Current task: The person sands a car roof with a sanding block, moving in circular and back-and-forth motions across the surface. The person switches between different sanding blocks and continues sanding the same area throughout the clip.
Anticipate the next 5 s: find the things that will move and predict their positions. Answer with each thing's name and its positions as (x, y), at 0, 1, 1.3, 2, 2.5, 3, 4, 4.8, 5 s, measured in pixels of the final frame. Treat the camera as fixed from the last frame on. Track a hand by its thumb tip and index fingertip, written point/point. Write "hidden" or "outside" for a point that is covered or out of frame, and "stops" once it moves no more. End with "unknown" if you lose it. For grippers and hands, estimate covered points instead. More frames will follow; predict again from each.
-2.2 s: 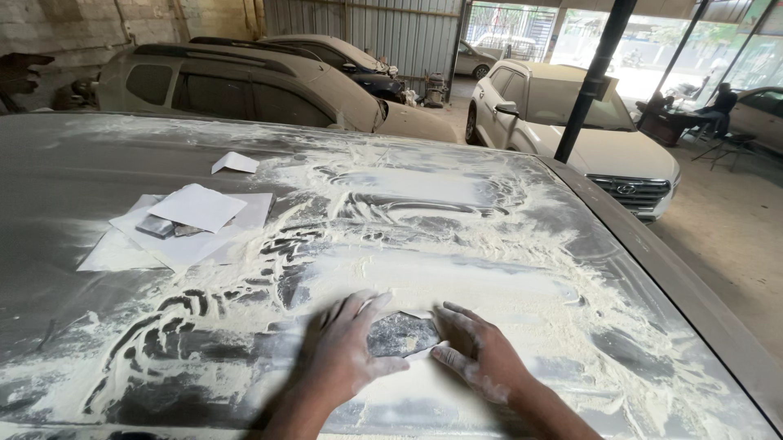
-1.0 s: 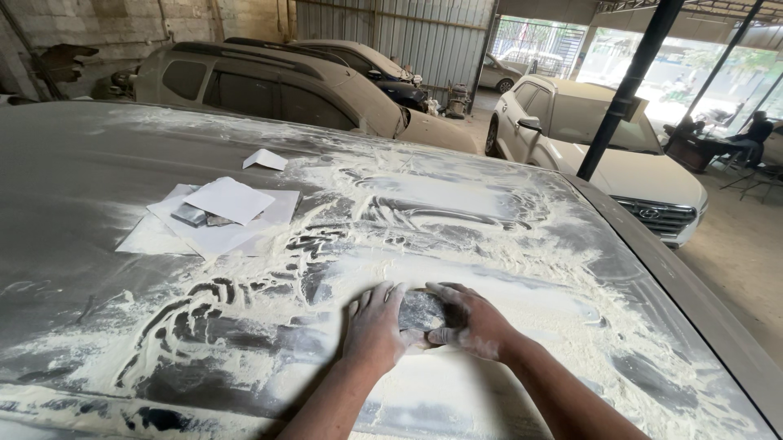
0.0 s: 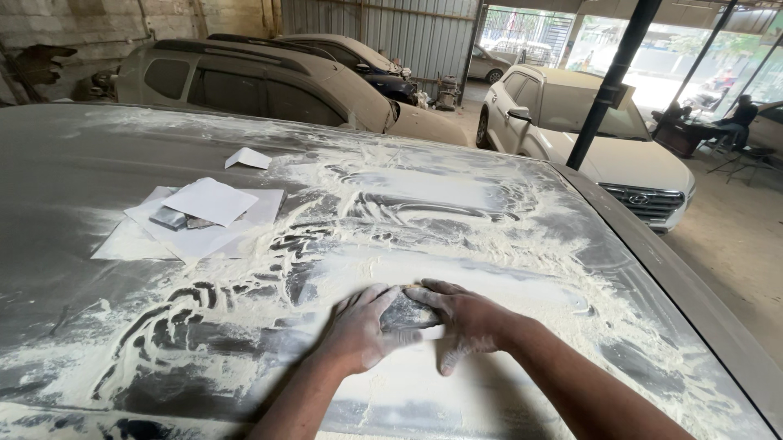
dark grey sanding block: (409, 310) (395, 303) (391, 315) (388, 318) (372, 292) (374, 277) (373, 280) (374, 273) (374, 311)
worn white sandpaper with tan backing: (423, 332) (391, 316) (390, 326) (389, 333) (371, 305) (373, 290) (373, 293) (373, 285) (375, 330)
left hand: (418, 339)/(391, 288) (374, 321)/(393, 287) (371, 308)/(389, 281) (376, 333)/(380, 299) (349, 322)/(363, 279) (360, 313)/(363, 294) (361, 311)/(359, 288) (360, 306)/(359, 284) (350, 309)/(360, 276)
right hand: (448, 376)/(408, 289) (409, 319)/(408, 280) (404, 324)/(405, 288) (403, 341)/(402, 296) (388, 329)/(390, 286) (385, 314)/(386, 275) (390, 310)/(387, 277) (388, 307)/(386, 270) (383, 327)/(379, 281)

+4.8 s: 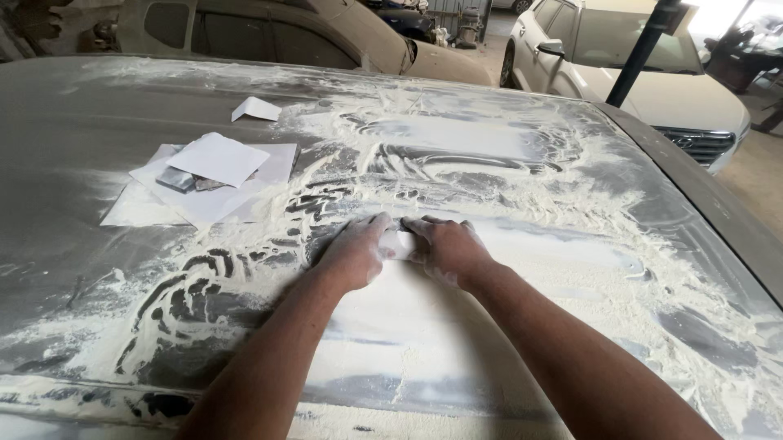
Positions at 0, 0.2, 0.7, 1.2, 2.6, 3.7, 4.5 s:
dark grey sanding block: (398, 230) (400, 270) (385, 233) (399, 249) (457, 253) (464, 264) (516, 291)
worn white sandpaper with tan backing: (398, 243) (401, 289) (383, 246) (398, 265) (456, 268) (462, 281) (515, 313)
left hand: (384, 265)/(382, 242) (374, 268)/(383, 234) (360, 265)/(371, 233) (381, 277)/(394, 250) (454, 278)/(454, 246) (443, 288)/(455, 262) (480, 294)/(499, 261)
right hand: (414, 266)/(411, 227) (410, 287)/(404, 239) (402, 266)/(402, 234) (416, 287)/(409, 245) (476, 285)/(468, 242) (479, 295)/(475, 251) (521, 299)/(523, 256)

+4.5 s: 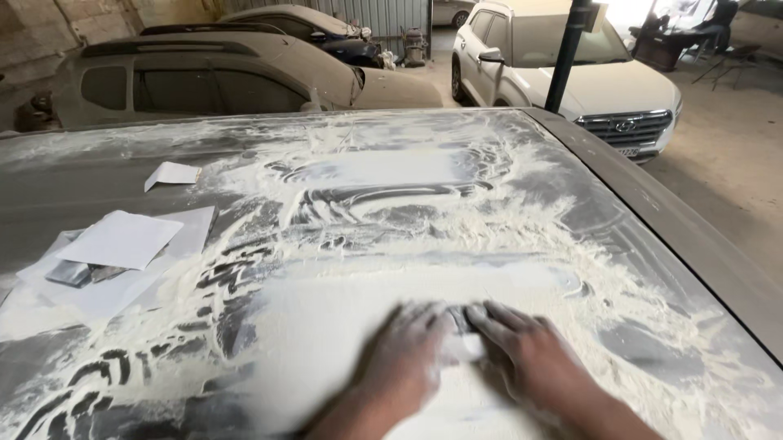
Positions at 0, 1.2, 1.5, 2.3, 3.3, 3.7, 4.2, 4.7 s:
dark grey sanding block: (460, 323) (578, 281) (572, 284) (578, 280) (627, 276) (641, 280) (681, 291) (695, 290)
worn white sandpaper with tan backing: (462, 347) (561, 283) (559, 289) (561, 282) (608, 276) (620, 278) (659, 288) (676, 287)
left hand: (425, 332)/(440, 294) (509, 311)/(446, 267) (502, 335)/(456, 281) (532, 338)/(475, 288) (282, 349)/(239, 299) (477, 370)/(479, 304) (494, 426)/(532, 350) (334, 436)/(372, 381)
right hand: (467, 330)/(460, 285) (581, 309)/(590, 276) (576, 315)/(588, 279) (574, 305)/(588, 270) (611, 284)/(635, 268) (626, 293)/(650, 270) (668, 300)/(696, 276) (674, 294)/(708, 270)

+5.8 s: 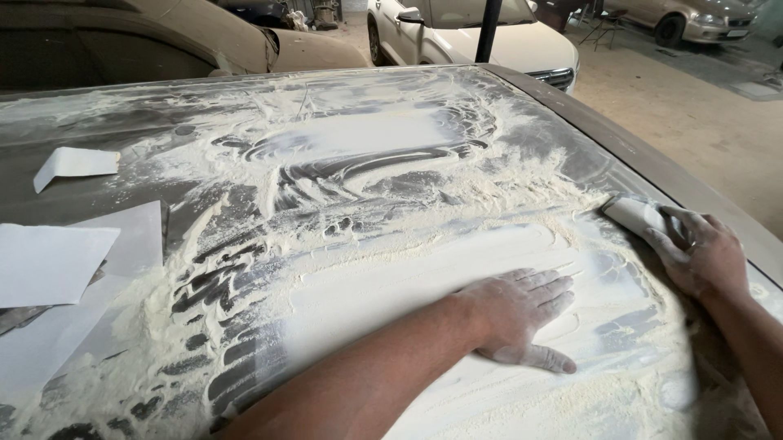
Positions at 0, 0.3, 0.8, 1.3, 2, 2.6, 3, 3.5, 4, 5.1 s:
dark grey sanding block: (655, 220) (652, 219) (642, 217) (637, 218) (428, 294) (395, 314) (381, 315) (333, 308) (292, 277) (361, 331)
worn white sandpaper with tan backing: (637, 220) (636, 219) (628, 216) (627, 217) (427, 331) (374, 373) (357, 381) (287, 392) (254, 336) (342, 367)
left hand: (565, 377)/(565, 293) (484, 403)/(494, 313) (411, 439)/(428, 336) (544, 368)/(547, 288) outside/(265, 376) (206, 414)/(176, 373) (179, 388)/(154, 394) (177, 387)/(150, 395) (166, 382)/(146, 390) (121, 284)/(77, 278)
right hand: (636, 227)/(669, 203) (633, 226)/(663, 203) (613, 221)/(653, 207) (618, 218)/(645, 203) (431, 310)/(414, 282) (380, 310)/(365, 293) (362, 313)/(355, 299) (314, 313)/(292, 299) (296, 300)/(285, 267) (358, 334)/(349, 314)

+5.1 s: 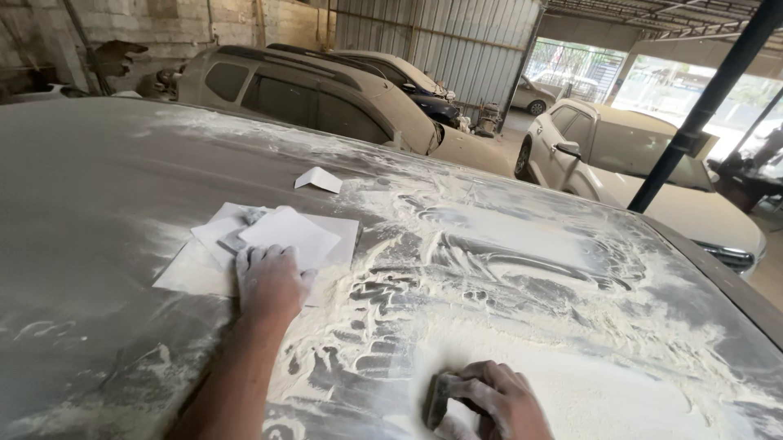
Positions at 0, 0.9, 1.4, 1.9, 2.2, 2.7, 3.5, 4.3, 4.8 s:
dark grey sanding block: (459, 406) (348, 298) (360, 327) (470, 363) (513, 396) (519, 420) (460, 409) (449, 408) (454, 362)
worn white sandpaper with tan backing: (458, 419) (344, 290) (356, 314) (270, 334) stops
white sandpaper sheet with yellow P80 backing: (290, 236) (202, 238) (313, 287) (280, 239) (515, 351) (509, 413) (460, 439) (457, 437) (461, 387)
left hand: (314, 274)/(293, 257) (187, 251)/(182, 228) (301, 263)/(271, 271) (264, 243)/(260, 244) (510, 412)/(497, 373) (496, 401)/(483, 355) outside/(462, 364) (439, 434)/(440, 375) (447, 387)/(444, 341)
right hand: (456, 407)/(453, 384) (334, 251)/(320, 261) (358, 267)/(333, 279) (482, 333)/(451, 323) (524, 353)/(514, 322) (531, 375)/(499, 358) outside/(457, 389) (480, 419)/(470, 383) (490, 372)/(475, 345)

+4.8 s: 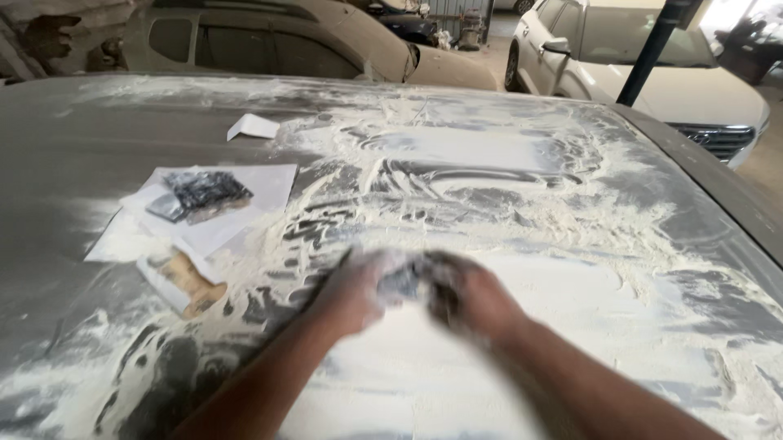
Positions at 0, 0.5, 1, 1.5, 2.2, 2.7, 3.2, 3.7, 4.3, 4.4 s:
dark grey sanding block: (403, 280) (422, 263) (438, 313) (462, 333) (452, 346) (480, 352) (467, 305) (464, 267) (451, 328) (423, 303)
white sandpaper sheet with yellow P80 backing: (410, 301) (427, 283) (437, 336) (466, 360) (477, 374) (484, 384) (469, 329) (466, 286) (467, 318) (431, 324)
left hand: (401, 304)/(396, 263) (420, 301)/(414, 260) (412, 337)/(419, 275) (460, 351)/(464, 292) (451, 339)/(452, 296) (477, 367)/(485, 299) (448, 329)/(463, 273) (449, 300)/(438, 256) (412, 308)/(414, 255) (392, 321)/(403, 263)
right hand: (432, 283)/(421, 261) (449, 269)/(435, 255) (475, 303)/(462, 286) (483, 330)/(470, 303) (500, 358)/(485, 325) (503, 373)/(482, 329) (505, 345)/(487, 304) (493, 303)/(478, 269) (466, 331)/(450, 302) (454, 325)/(439, 295)

